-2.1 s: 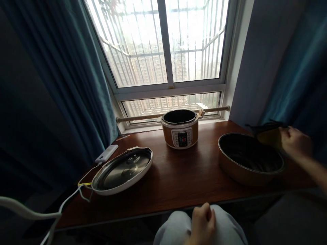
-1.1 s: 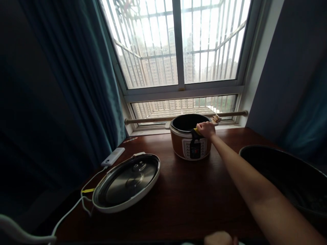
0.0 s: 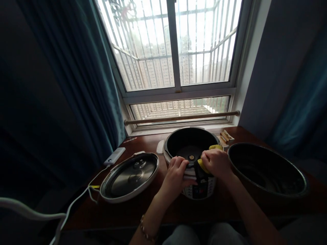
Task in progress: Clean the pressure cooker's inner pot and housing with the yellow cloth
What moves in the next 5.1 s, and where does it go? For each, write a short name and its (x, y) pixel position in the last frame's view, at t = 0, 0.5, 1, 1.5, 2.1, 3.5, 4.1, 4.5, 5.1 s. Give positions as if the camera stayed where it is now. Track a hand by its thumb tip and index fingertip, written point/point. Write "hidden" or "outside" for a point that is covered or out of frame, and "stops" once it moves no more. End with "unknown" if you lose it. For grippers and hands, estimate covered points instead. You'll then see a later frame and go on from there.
yellow and black cloth: (205, 167) (206, 169) (214, 160) (201, 182) (213, 178) (203, 138) (217, 158) (188, 177) (194, 172)
left hand: (197, 181)/(190, 165) (198, 196)/(190, 171) (185, 175)/(190, 172) (185, 175)/(190, 173) (186, 174)/(190, 173) (185, 174)/(189, 173) (186, 175)/(189, 173) (175, 172)/(179, 158) (197, 174)/(196, 172)
right hand: (204, 153)/(207, 161) (203, 159)/(208, 168) (218, 149)/(211, 154) (197, 172)/(200, 176) (208, 170)/(212, 175) (199, 138)/(198, 140) (214, 154)/(214, 157) (194, 166)/(193, 169) (210, 156)/(209, 162)

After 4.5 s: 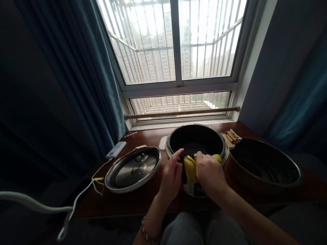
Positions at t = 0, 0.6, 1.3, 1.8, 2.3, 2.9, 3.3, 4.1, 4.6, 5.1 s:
yellow and black cloth: (192, 169) (198, 164) (176, 147) (182, 139) (187, 133) (179, 158) (198, 159) (177, 144) (179, 154) (180, 160)
orange and white pressure cooker housing: (196, 159) (197, 159) (200, 159) (199, 156) (198, 156) (198, 157) (198, 157) (199, 154) (195, 148) (195, 148)
left hand: (180, 164)/(183, 151) (201, 166)/(199, 165) (180, 143)/(177, 149) unknown
right hand: (198, 159)/(197, 162) (213, 149)/(211, 155) (215, 154)/(212, 160) (216, 155)/(212, 159) (216, 155)/(213, 159) (215, 156)/(212, 159) (215, 156)/(213, 159) (213, 154)/(211, 157) (188, 143)/(192, 157) (176, 156)/(185, 165)

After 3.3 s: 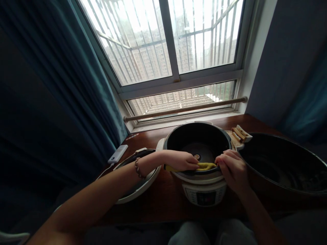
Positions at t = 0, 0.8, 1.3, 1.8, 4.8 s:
yellow and black cloth: (198, 167) (175, 147) (175, 162) (177, 170) (212, 153)
orange and white pressure cooker housing: (199, 163) (200, 159) (194, 154) stops
left hand: (199, 168)/(193, 175) (177, 148)/(175, 152) (190, 162)/(198, 161) (160, 158)/(163, 147) (190, 177)/(198, 168)
right hand: (220, 161)/(217, 166) (217, 159)/(215, 163) (185, 149)/(191, 165) (172, 164)/(184, 175) (214, 156)/(216, 158)

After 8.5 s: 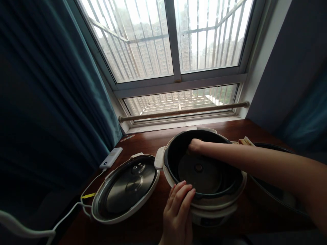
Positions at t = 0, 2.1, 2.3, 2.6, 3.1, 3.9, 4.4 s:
yellow and black cloth: (190, 149) (202, 161) (194, 152) (182, 166) (184, 168) (183, 211) (243, 188)
orange and white pressure cooker housing: (203, 176) (205, 174) (204, 174) (204, 175) (205, 178) (205, 185) (205, 185)
left hand: (186, 208)/(194, 192) (195, 169)/(206, 172) (191, 158)/(198, 156) (190, 165)/(192, 163) (183, 168)/(181, 171) outside/(219, 238) (181, 240)/(194, 228)
right hand: (188, 153)/(189, 152) (228, 188)/(225, 190) (228, 187)/(226, 189) (228, 187)/(225, 190) (228, 188)/(225, 192) (179, 194)/(188, 204) (244, 180)/(231, 180)

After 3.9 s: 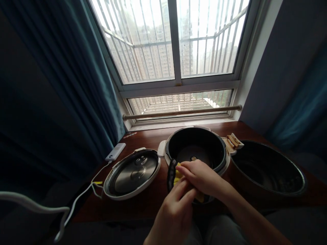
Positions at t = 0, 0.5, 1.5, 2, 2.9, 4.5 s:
yellow and black cloth: (179, 178) (224, 167) (229, 177) (233, 184) (221, 173) (234, 196)
left hand: (189, 200)/(201, 191) (177, 198)/(186, 190) (172, 205)/(181, 195) (171, 209)/(180, 198) (186, 190)/(166, 172) (174, 200)/(166, 185)
right hand: (176, 168)/(183, 178) (225, 162)/(216, 163) unknown

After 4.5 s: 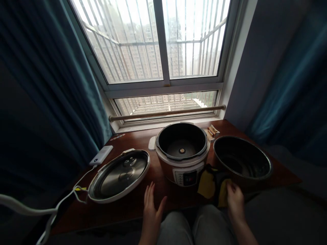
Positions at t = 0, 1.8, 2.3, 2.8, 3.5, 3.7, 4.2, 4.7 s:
inner pot with dark lining: (242, 162) (242, 163) (274, 149) (217, 114) (180, 131) (180, 133) (181, 136) (181, 139)
right hand: (228, 181)/(228, 181) (270, 149)/(267, 150) unknown

